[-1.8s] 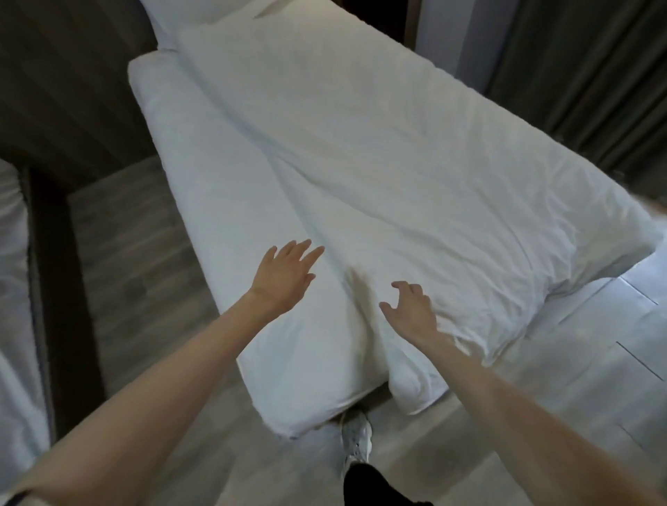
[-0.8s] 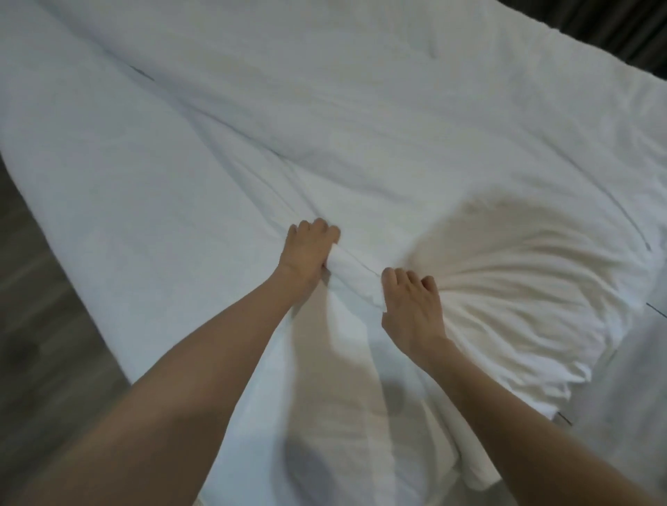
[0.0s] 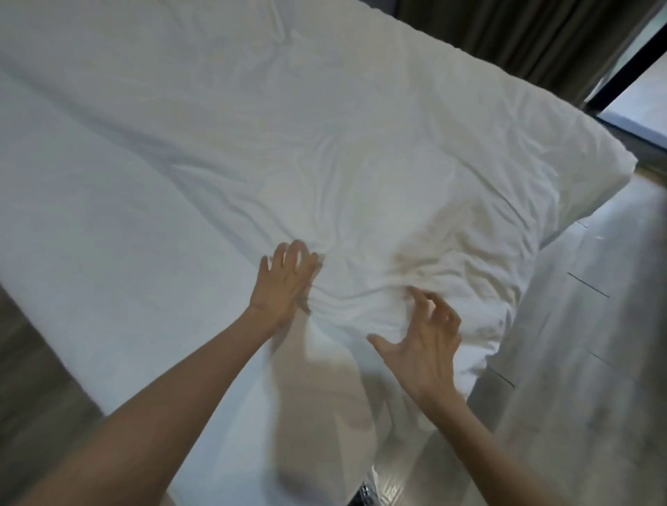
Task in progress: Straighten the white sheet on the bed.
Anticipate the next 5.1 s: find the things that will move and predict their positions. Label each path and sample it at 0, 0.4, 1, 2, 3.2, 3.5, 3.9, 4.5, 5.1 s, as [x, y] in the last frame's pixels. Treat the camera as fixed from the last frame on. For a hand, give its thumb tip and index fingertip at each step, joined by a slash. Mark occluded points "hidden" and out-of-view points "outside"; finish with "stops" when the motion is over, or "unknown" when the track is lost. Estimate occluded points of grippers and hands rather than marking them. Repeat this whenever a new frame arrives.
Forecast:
white sheet (duvet): [302, 120] [311, 130] [303, 132] [282, 119] [282, 119] [282, 119] [282, 119] [282, 119] [426, 81]
left hand: [292, 296]/[307, 250] [316, 269]/[325, 255] [278, 313]/[296, 284] outside/[506, 467] outside outside outside [597, 45]/[567, 40] [547, 85]/[526, 74]
right hand: [372, 335]/[411, 291] [429, 360]/[431, 334] [424, 386]/[419, 357] outside/[628, 436] outside outside outside [636, 38]/[622, 46] [548, 118]/[549, 125]

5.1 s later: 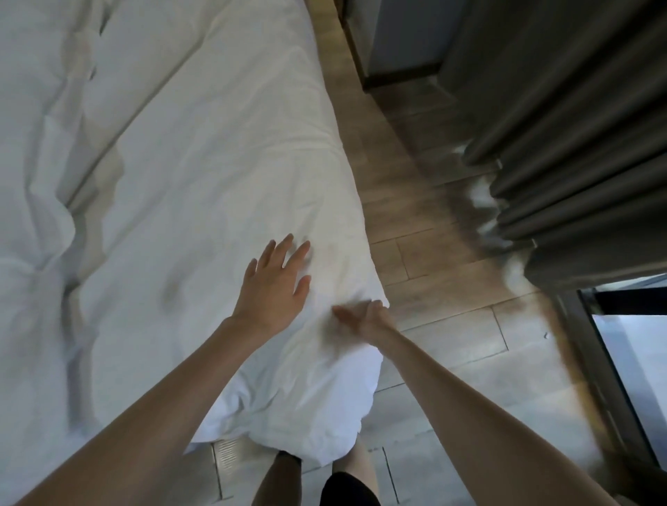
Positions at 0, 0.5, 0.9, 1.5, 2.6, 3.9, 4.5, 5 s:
white sheet (duvet): [135, 167] [127, 165] [90, 154] [109, 157] [40, 59] outside [30, 160] [30, 160]
left hand: [306, 274]/[305, 238] [263, 292]/[250, 246] [187, 308]/[159, 281] [126, 292]/[121, 278] [35, 314]/[30, 196] outside outside outside
right hand: [334, 305]/[372, 308] [312, 244]/[323, 253] [169, 213]/[167, 231] [283, 236]/[349, 252] unknown

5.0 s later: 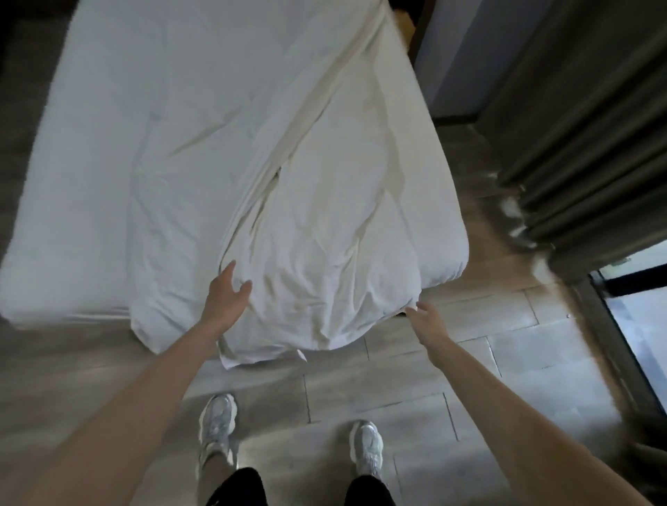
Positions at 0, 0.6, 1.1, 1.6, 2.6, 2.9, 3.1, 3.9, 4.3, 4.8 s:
white sheet (duvet): [281, 130] [281, 130] [271, 187] [305, 185] [261, 97] stops
left hand: [249, 280]/[232, 261] [264, 293]/[207, 291] [274, 299]/[249, 306] [282, 320]/[278, 334] [365, 304]/[349, 273] [427, 254]/[413, 203] [481, 217]/[470, 162] outside outside outside
right hand: [408, 309]/[413, 306] [390, 285]/[414, 293] [407, 268]/[395, 276] [495, 325]/[490, 315] [484, 301]/[475, 287] [544, 252]/[529, 229] [610, 209]/[595, 181] outside outside outside

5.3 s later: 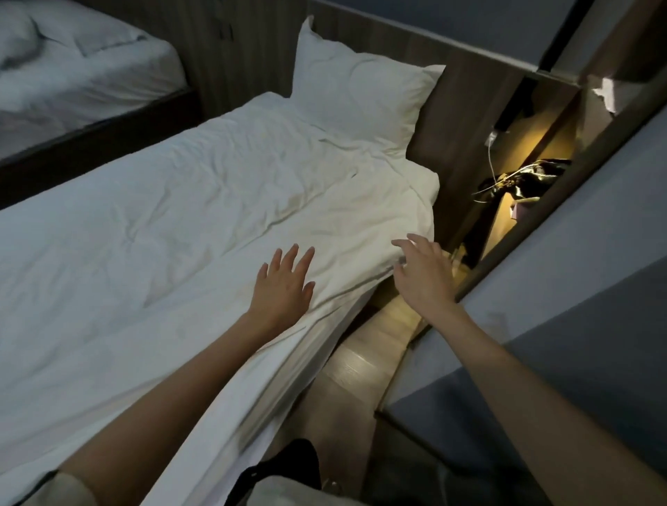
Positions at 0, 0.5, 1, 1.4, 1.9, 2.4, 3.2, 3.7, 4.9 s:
white sheet (duvet): [177, 276] [177, 276] [177, 276] [265, 247] [246, 232] [209, 233] [204, 295] stops
left hand: [312, 279]/[309, 244] [348, 230]/[347, 210] [361, 264]/[354, 244] [348, 286]/[351, 262] [329, 235]/[340, 225] [273, 145]/[282, 136] [311, 160]/[294, 163] [315, 172]/[290, 186] [335, 98]/[323, 103]
right hand: [397, 260]/[395, 240] [400, 224]/[405, 207] [381, 239]/[390, 231] [369, 256]/[390, 248] [376, 211]/[385, 199] [323, 120]/[322, 107] [352, 156]/[336, 146] [364, 169]/[343, 151] [367, 112]/[366, 114]

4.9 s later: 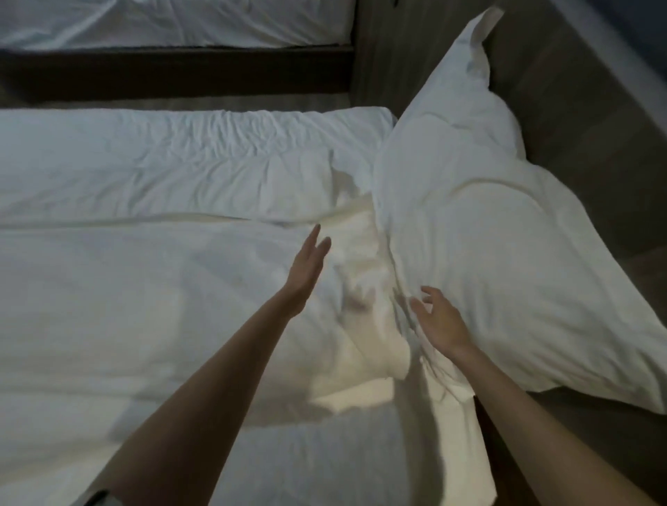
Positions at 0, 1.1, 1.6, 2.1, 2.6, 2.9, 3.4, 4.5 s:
white sheet (duvet): [167, 292] [167, 292] [167, 292] [167, 292] [167, 292] [167, 292] [167, 292] [109, 301]
left hand: [327, 238]/[317, 224] [322, 369]/[323, 341] [279, 388]/[272, 360] [115, 401]/[107, 351] outside outside outside outside
right hand: [410, 297]/[420, 289] [389, 346]/[383, 314] [373, 356]/[377, 351] [217, 359]/[219, 339] [11, 406]/[33, 380] outside outside outside

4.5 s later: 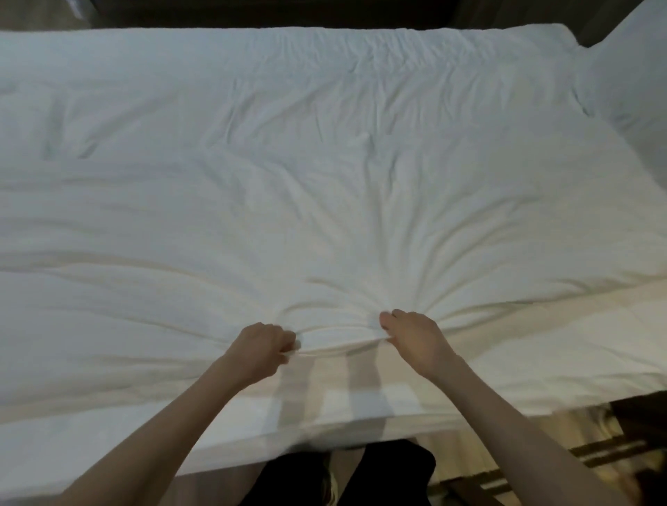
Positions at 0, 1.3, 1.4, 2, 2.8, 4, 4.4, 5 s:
white sheet (duvet): [313, 219] [276, 215] [276, 215] [276, 215] [49, 243] [242, 220] [242, 220] outside
left hand: [283, 348]/[284, 344] [204, 295]/[202, 251] [160, 305]/[154, 260] outside outside outside outside outside
right hand: [397, 330]/[386, 322] [308, 275]/[289, 250] [274, 280]/[255, 253] outside/[1, 315] [21, 424]/[19, 385] outside outside outside

